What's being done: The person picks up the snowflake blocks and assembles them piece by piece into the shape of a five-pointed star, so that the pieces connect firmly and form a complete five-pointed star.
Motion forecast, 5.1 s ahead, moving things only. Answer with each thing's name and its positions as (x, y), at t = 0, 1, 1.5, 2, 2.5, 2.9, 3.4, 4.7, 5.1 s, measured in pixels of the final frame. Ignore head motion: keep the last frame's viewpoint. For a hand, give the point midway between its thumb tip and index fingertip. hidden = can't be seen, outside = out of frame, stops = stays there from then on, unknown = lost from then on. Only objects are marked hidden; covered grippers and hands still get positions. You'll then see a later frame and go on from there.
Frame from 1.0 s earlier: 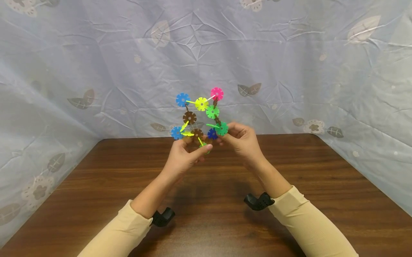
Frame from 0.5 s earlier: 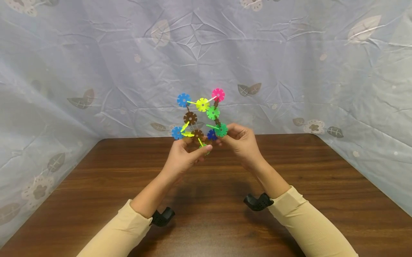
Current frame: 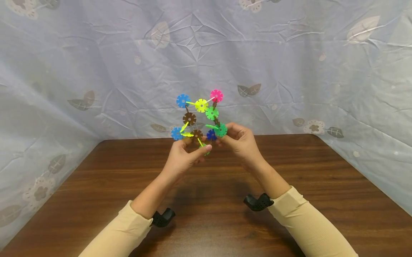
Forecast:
colorful snowflake block star: (200, 121) (199, 123) (203, 124) (200, 129) stops
left hand: (208, 143) (206, 143) (209, 145) (207, 144) (206, 142) (202, 141) (198, 139) stops
right hand: (217, 135) (215, 129) (216, 128) (213, 131) (211, 133) (212, 132) (213, 133) (211, 140) (211, 143)

